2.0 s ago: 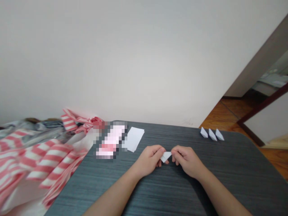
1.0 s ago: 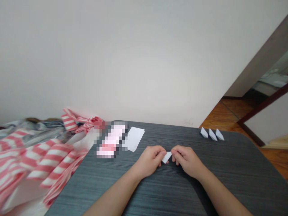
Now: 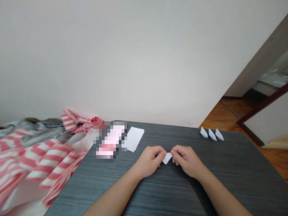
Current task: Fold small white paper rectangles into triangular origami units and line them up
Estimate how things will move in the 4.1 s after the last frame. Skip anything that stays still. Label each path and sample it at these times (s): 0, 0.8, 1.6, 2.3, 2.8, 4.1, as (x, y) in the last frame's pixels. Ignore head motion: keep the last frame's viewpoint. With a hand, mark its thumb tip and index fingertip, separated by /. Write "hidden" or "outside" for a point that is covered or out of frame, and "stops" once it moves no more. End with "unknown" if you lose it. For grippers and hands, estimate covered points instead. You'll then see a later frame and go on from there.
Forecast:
left hand: (166, 153)/(166, 162) (165, 151)/(164, 161) (164, 151)/(164, 161) (164, 151)/(164, 160) (165, 151)/(165, 159) (168, 156)/(170, 157)
right hand: (172, 153)/(173, 161) (172, 152)/(175, 161) (176, 148)/(176, 156) (174, 153)/(171, 152) (174, 152)/(176, 159) (172, 153)/(169, 154)

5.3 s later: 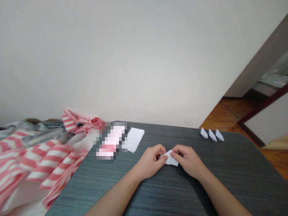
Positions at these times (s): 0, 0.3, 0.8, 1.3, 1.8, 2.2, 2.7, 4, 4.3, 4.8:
left hand: (168, 157)/(166, 158) (168, 158)/(165, 165) (169, 158)/(165, 166) (168, 159)/(164, 167) (167, 155)/(164, 166) (166, 152)/(162, 164) (168, 154)/(164, 163) (168, 154)/(163, 163) (167, 156)/(164, 163) (169, 159)/(168, 164)
right hand: (171, 154)/(173, 159) (171, 154)/(173, 160) (170, 155)/(171, 160) (170, 155)/(171, 160) (172, 153)/(173, 158) (171, 153)/(171, 157) (170, 156)/(174, 163) (171, 156)/(172, 159) (172, 154)/(171, 156) (172, 153)/(170, 154)

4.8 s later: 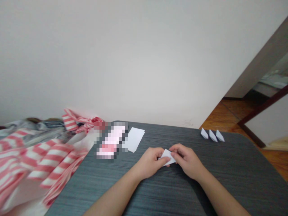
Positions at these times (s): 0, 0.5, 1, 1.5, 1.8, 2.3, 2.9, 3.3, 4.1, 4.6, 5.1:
left hand: (169, 159)/(168, 164) (168, 158)/(169, 166) (168, 156)/(170, 165) (167, 154)/(165, 164) (167, 153)/(165, 163) (168, 157)/(168, 165) (167, 153)/(165, 160) (166, 151)/(164, 158) stops
right hand: (172, 153)/(170, 154) (168, 157)/(171, 163) (170, 157)/(171, 162) (171, 156)/(173, 163) (172, 155)/(175, 163) (169, 157)/(172, 165) (172, 154)/(175, 163) (172, 153)/(176, 161) stops

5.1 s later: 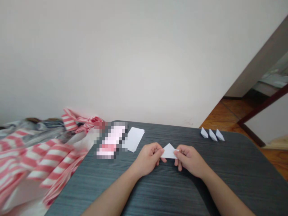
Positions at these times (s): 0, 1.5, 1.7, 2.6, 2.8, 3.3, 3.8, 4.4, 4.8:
white folded origami paper: (169, 152) (171, 160) (170, 160) (171, 162) (170, 157) (167, 157) (166, 155) stops
left hand: (164, 150)/(163, 156) (168, 153)/(165, 159) (168, 154)/(167, 157) (168, 157)/(167, 162) (166, 153)/(165, 157) (167, 154)/(166, 159) (167, 152)/(166, 156) (168, 155)/(168, 159) (167, 153)/(169, 160)
right hand: (173, 152)/(176, 160) (174, 154)/(170, 153) (174, 154)/(172, 155) (172, 154)/(168, 153) (172, 153)/(169, 149) (171, 157)/(167, 151) (172, 161)/(169, 157) (172, 155)/(172, 159) (172, 154)/(172, 159)

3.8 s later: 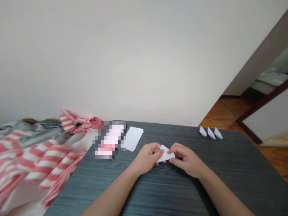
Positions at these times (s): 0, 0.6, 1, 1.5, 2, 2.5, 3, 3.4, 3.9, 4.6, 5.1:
left hand: (166, 151)/(165, 155) (167, 154)/(167, 158) (166, 152)/(168, 159) (166, 154)/(167, 159) (166, 154)/(166, 159) (165, 155)/(166, 160) (165, 157)/(166, 161) (166, 157)/(165, 164) (167, 158)/(167, 165) (167, 158)/(167, 164) (166, 155)/(167, 161)
right hand: (171, 160)/(168, 156) (171, 154)/(171, 158) (171, 153)/(171, 158) (171, 153)/(169, 150) (172, 153)/(176, 159) (172, 153)/(175, 160) (171, 152)/(176, 161) (170, 153)/(175, 161) (170, 154)/(175, 163) (169, 157)/(171, 163) (171, 153)/(174, 160)

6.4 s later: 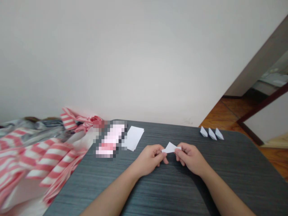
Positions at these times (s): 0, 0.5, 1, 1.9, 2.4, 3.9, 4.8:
white folded origami paper: (171, 148) (169, 150) (168, 150) (169, 149) (167, 152) (165, 152) (163, 149)
left hand: (168, 154)/(167, 160) (168, 156)/(167, 158) (167, 154)/(167, 163) (167, 153)/(167, 159) (166, 153)/(167, 154) (167, 155)/(168, 158) (165, 151)/(166, 154)
right hand: (175, 150)/(178, 158) (174, 152)/(176, 160) (172, 154)/(175, 162) (173, 152)/(175, 161) (175, 151)/(175, 159) (171, 152)/(172, 154) (173, 154)/(167, 152)

